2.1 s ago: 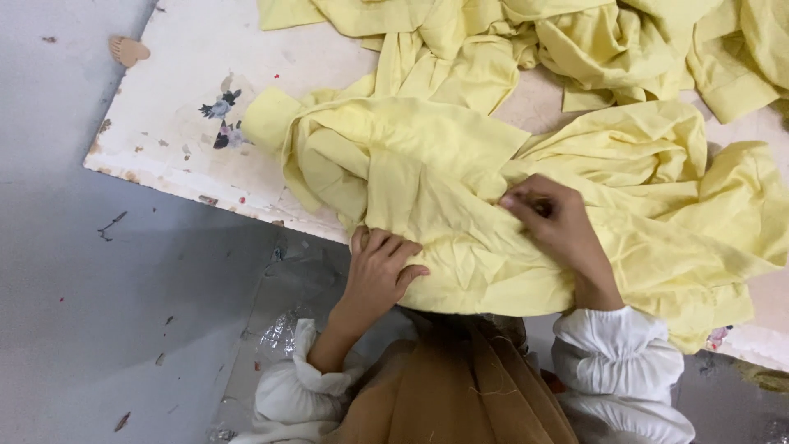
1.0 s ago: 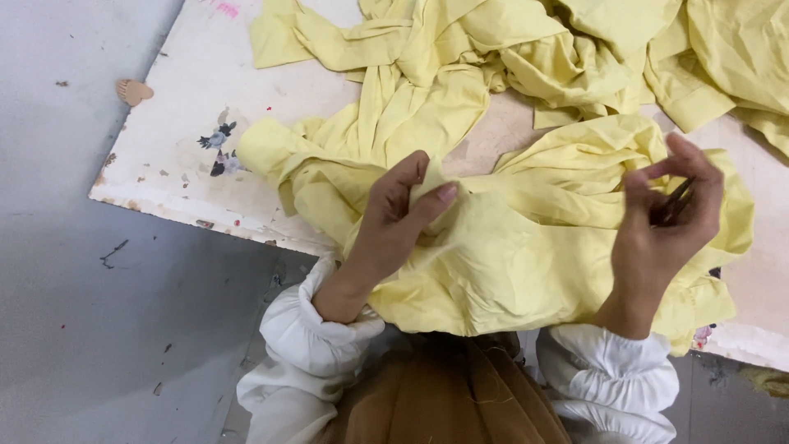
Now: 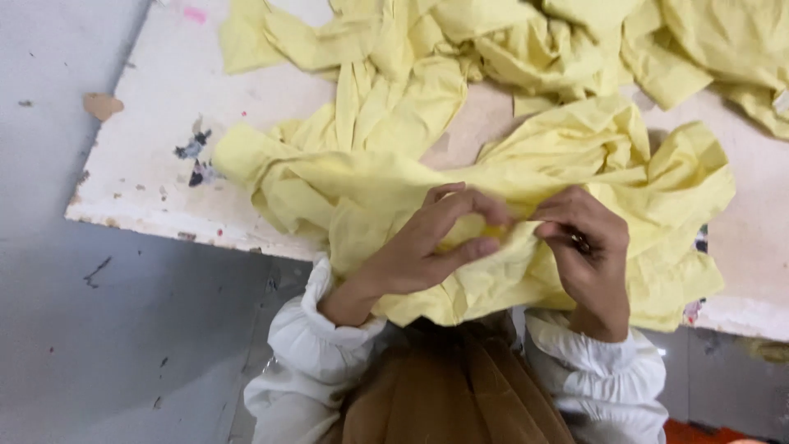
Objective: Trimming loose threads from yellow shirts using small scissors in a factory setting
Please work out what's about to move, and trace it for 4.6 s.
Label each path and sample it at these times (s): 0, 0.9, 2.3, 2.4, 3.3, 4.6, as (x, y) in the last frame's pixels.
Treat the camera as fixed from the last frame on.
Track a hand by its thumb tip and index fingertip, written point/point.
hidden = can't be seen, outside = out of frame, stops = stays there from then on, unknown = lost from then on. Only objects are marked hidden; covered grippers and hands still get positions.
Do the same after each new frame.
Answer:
small black thread snips: (579, 242) (513, 256) (653, 246) (669, 257) (727, 278) (558, 287)
left hand: (496, 245)/(502, 234) (471, 241)/(471, 250) (387, 248)/(381, 263) (368, 233)/(362, 246) (312, 159)/(315, 168) (462, 226)/(476, 225)
right hand: (532, 227)/(529, 228) (501, 258)/(507, 238) (665, 212)/(652, 210) (682, 221)/(669, 224) (684, 254)/(676, 270) (518, 263)/(530, 244)

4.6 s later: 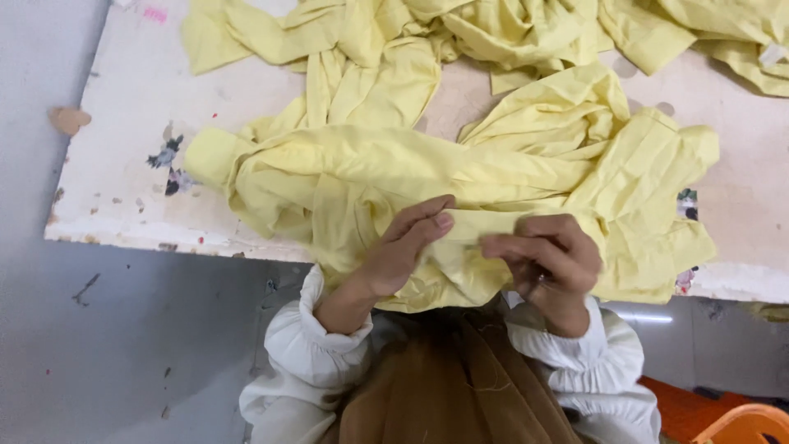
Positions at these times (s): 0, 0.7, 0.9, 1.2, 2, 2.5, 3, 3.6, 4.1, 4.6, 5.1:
small black thread snips: (538, 269) (583, 277) (572, 281) (553, 297) (563, 254) (517, 250) (595, 231) (593, 237) (670, 251) (631, 292) (655, 245)
left hand: (439, 214)/(455, 211) (429, 273)/(424, 241) (437, 254)/(446, 221) (468, 261)/(489, 278) (442, 237)/(459, 220) (442, 240)/(456, 220) (390, 189)/(412, 229) (455, 210)/(455, 234) (448, 249)/(430, 225) (412, 217)/(417, 234) (416, 201)/(411, 179)
right hand: (496, 247)/(507, 227) (589, 247)/(566, 249) (584, 243)/(559, 251) (528, 264)/(536, 261) (534, 296)/(541, 246) (504, 248)/(509, 251) (553, 217)/(555, 221) (546, 237)/(549, 220) (664, 226)/(634, 225) (622, 256)/(615, 261) (611, 240)/(613, 237)

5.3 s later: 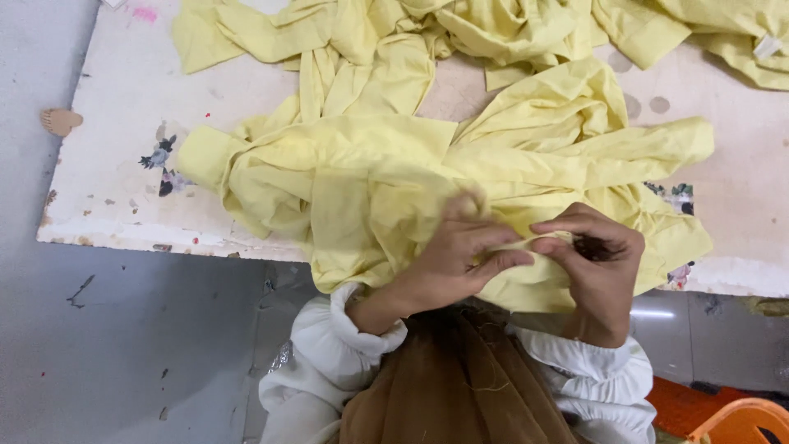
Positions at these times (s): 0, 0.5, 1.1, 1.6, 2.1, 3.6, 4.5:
yellow shirt: (444, 185) (449, 180) (445, 179) (447, 179) (448, 180) (453, 48) (394, 150)
small black thread snips: (592, 247) (565, 265) (538, 229) (583, 287) (552, 252) hidden (546, 270)
left hand: (528, 274)/(532, 227) (514, 243)/(509, 229) (513, 241)/(513, 228) (483, 239)/(504, 245) (465, 246)/(492, 255) (197, 33)/outside (475, 316)/(473, 326)
right hand: (542, 235)/(546, 228) (555, 280)/(571, 233) (531, 229)/(543, 219) (555, 261)/(562, 280) (533, 245)/(552, 238) outside (530, 246)/(515, 236)

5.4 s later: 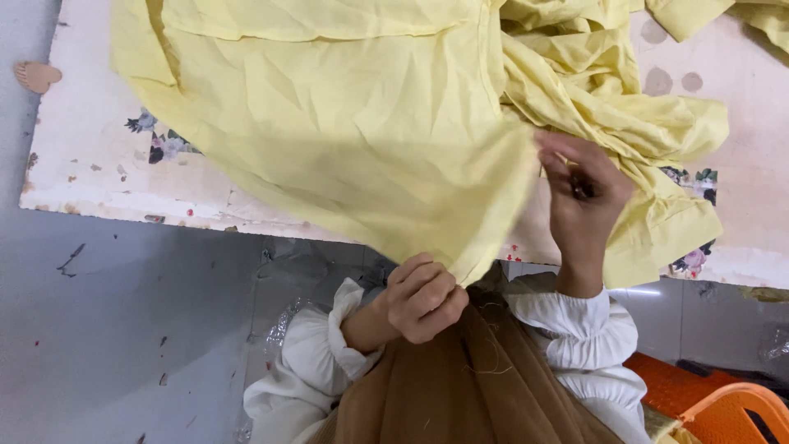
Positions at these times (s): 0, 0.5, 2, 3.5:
yellow shirt: (394, 123) (390, 120) (419, 115) (413, 111)
small black thread snips: (579, 187) (543, 266) (633, 285) (674, 252)
left hand: (468, 283)/(462, 294) (458, 259)/(459, 289) (535, 212)/(502, 238) (397, 122)/(363, 137)
right hand: (537, 141)/(542, 140) (479, 254)/(482, 254) (586, 254)/(581, 256) (640, 228)/(634, 223)

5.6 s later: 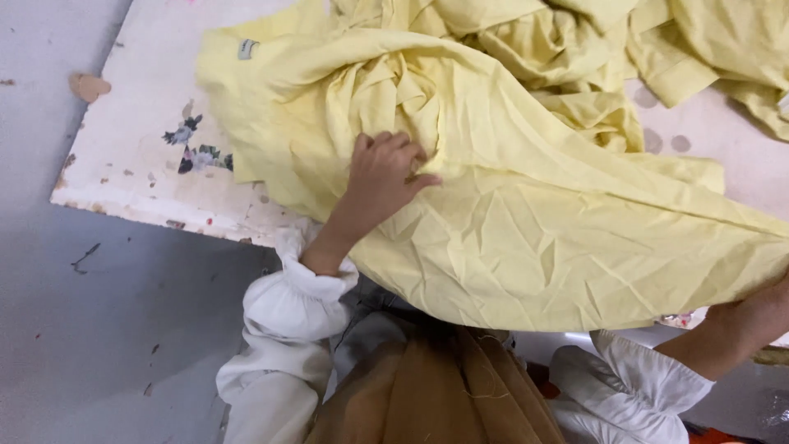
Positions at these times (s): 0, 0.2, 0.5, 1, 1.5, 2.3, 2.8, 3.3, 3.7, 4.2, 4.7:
yellow shirt: (475, 185) (461, 194) (452, 198) (445, 186) (449, 194) (445, 194) (429, 204) (438, 199) (454, 199) (457, 192) (450, 196)
small black thread snips: hidden hidden (709, 269) (476, 250) (428, 261) (440, 206) (438, 179) (584, 185) (489, 307) (481, 286) (442, 301)
left hand: (433, 175)/(421, 164) (413, 200)/(408, 200) (391, 228)/(398, 232) (419, 243)/(422, 245) (411, 248)/(414, 252) (360, 177)/(338, 158) (311, 232)/(293, 231) (350, 225)/(355, 234) (397, 238)/(376, 248) (382, 224)/(344, 218) (387, 212)/(391, 186)

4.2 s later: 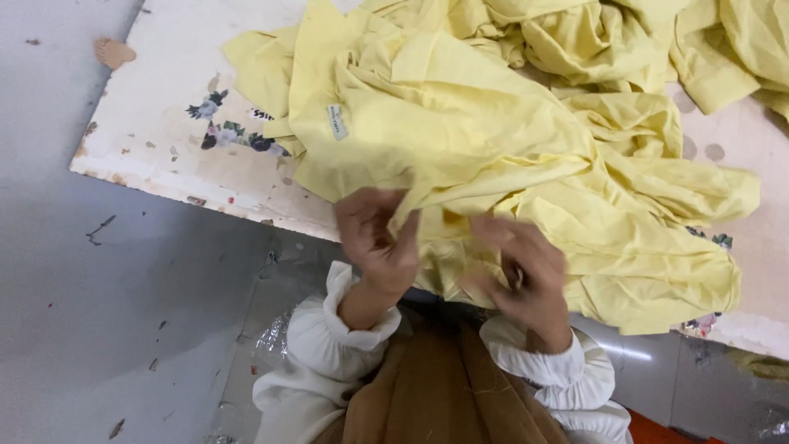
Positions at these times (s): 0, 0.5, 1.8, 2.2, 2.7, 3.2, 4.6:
yellow shirt: (499, 179) (487, 183) (476, 183) (502, 195) (510, 205) (488, 198) (499, 210)
small black thread snips: (518, 276) (469, 290) (639, 310) (699, 327) (760, 353) (695, 290) (751, 321)
left hand: (418, 208)/(380, 198) (420, 196)/(428, 169) (600, 227)/(628, 214) (637, 263)/(629, 265) (490, 137)/(485, 115) (436, 176)/(428, 196) (506, 223)/(458, 197)
right hand: (472, 282)/(476, 261) (452, 291)/(440, 283) (600, 285)/(599, 281) (645, 286)/(659, 280) (726, 329)/(722, 284) (670, 260)/(697, 251) (687, 282)/(696, 277)

